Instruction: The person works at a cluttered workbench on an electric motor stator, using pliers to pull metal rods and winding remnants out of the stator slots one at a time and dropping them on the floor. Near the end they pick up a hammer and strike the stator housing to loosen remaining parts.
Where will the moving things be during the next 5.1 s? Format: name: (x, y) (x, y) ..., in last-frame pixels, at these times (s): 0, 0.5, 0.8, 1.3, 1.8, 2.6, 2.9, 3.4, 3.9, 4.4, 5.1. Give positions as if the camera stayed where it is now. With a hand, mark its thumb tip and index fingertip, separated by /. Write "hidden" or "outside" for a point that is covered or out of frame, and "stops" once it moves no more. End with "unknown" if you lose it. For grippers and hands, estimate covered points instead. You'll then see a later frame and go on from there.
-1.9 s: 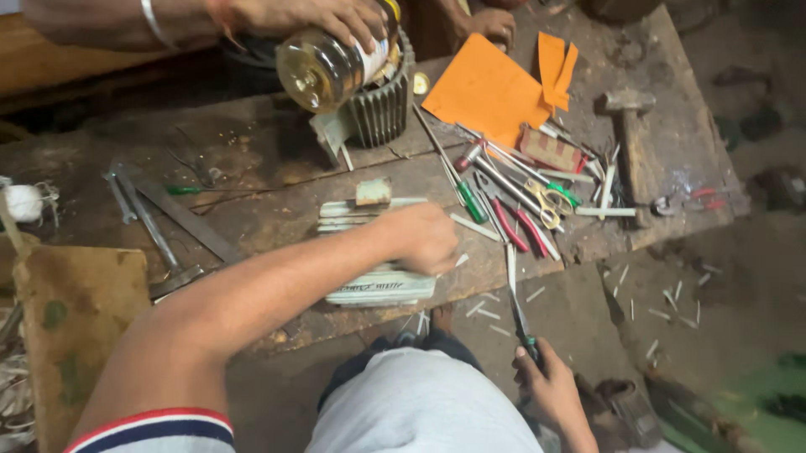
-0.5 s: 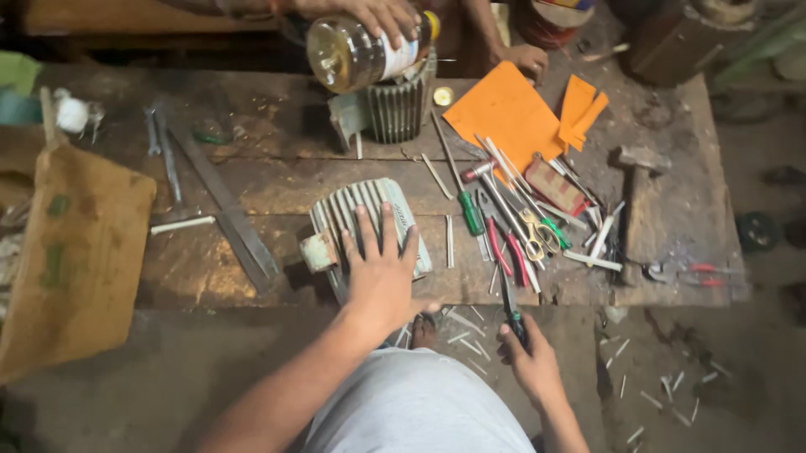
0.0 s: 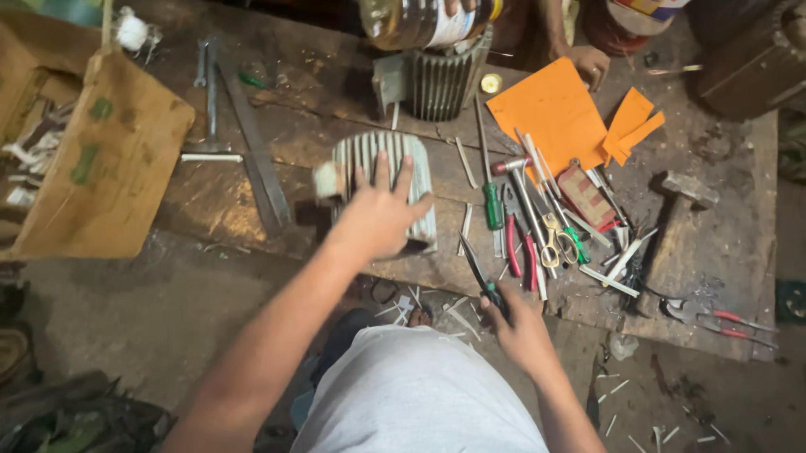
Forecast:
finned motor stator housing: (380, 191) (385, 164) (386, 166) (392, 166) (392, 167) (390, 168) stops
teal-handled long-nose pliers: (486, 282) (429, 267) (412, 250) (461, 286) (467, 313) (413, 259) (485, 317) (399, 258) (401, 266) (540, 369) (460, 296)
white slot insulation strip: hidden (389, 204) (392, 204) (400, 218) (445, 270) (483, 172) stops
white slot insulation strip: hidden hidden hidden (390, 205) (390, 205) (389, 210) (455, 203) (588, 188) (625, 235) stops
white slot insulation strip: hidden hidden hidden hidden hidden hidden hidden (369, 190) (371, 210) hidden hidden
left hand: (400, 223)/(427, 194) (405, 159)/(432, 132) (411, 158)/(432, 130) (416, 156)/(435, 131) (415, 159)/(435, 131) (411, 164)/(433, 133) (412, 161)/(434, 130) (413, 161)/(433, 131) (413, 159)/(434, 129) (435, 172)/(440, 126) (446, 180)/(430, 132)
right hand: (483, 301)/(489, 286) (438, 284)/(433, 272) (424, 260)/(417, 260) (484, 311)/(483, 287) (483, 320)/(467, 304) (422, 274)/(423, 261) (515, 317)/(493, 311) (417, 272)/(416, 250) (420, 285)/(422, 275) (562, 389)/(560, 377) (477, 310)/(477, 293)

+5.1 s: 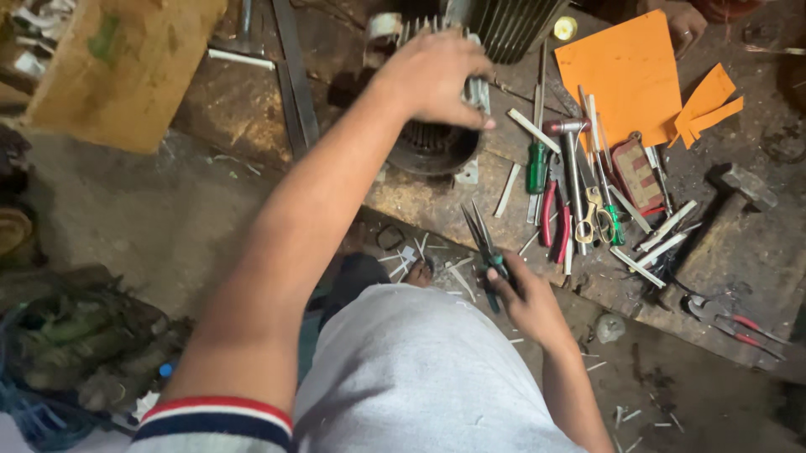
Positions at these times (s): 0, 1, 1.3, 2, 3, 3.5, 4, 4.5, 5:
finned motor stator housing: (431, 103) (408, 116) (379, 102) (388, 97) (388, 97) (388, 97) (388, 97) (388, 97) (407, 120)
teal-handled long-nose pliers: (490, 255) (510, 295) (508, 241) (503, 206) stops
large wooden-handled hammer: (723, 221) (723, 221) (723, 221) (711, 237) (758, 220) (562, 259) (550, 353) (531, 316) (443, 104)
left hand: (489, 132)/(481, 74) (413, 50)/(366, 64) (319, 104)/(300, 113) (266, 256)/(260, 254) (282, 275)/(273, 271) (392, 131)/(388, 97) (399, 134)/(407, 114) (382, 103)/(389, 94) (437, 63)/(429, 42)
right hand: (489, 272)/(491, 256) (493, 306)/(499, 293) (489, 258)/(504, 242) (636, 288)/(659, 285) (750, 239)/(735, 249) (563, 304)/(562, 305) (537, 410)/(542, 405) (525, 389)/(532, 385) (487, 220)/(504, 163)

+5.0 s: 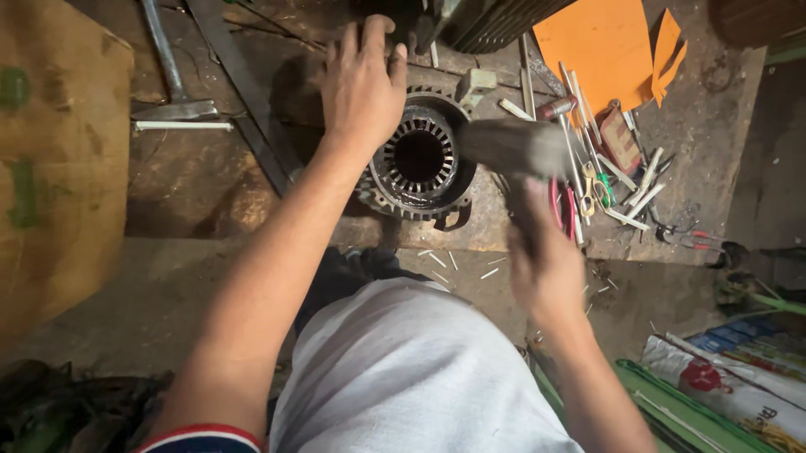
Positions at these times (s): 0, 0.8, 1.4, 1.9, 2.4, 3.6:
large wooden-handled hammer: (521, 184) (502, 168) (520, 185) (483, 196) (488, 193) (459, 171)
left hand: (400, 54)/(386, 31) (399, 53)/(390, 32) (400, 58)/(391, 43) (402, 55)/(393, 44) (406, 53)/(397, 46) (389, 26)/(388, 12)
right hand: (514, 228)/(533, 180) (506, 215)/(520, 169) (526, 237)/(541, 191) (498, 247)/(503, 206) (497, 237)/(504, 196) (479, 225)/(485, 177)

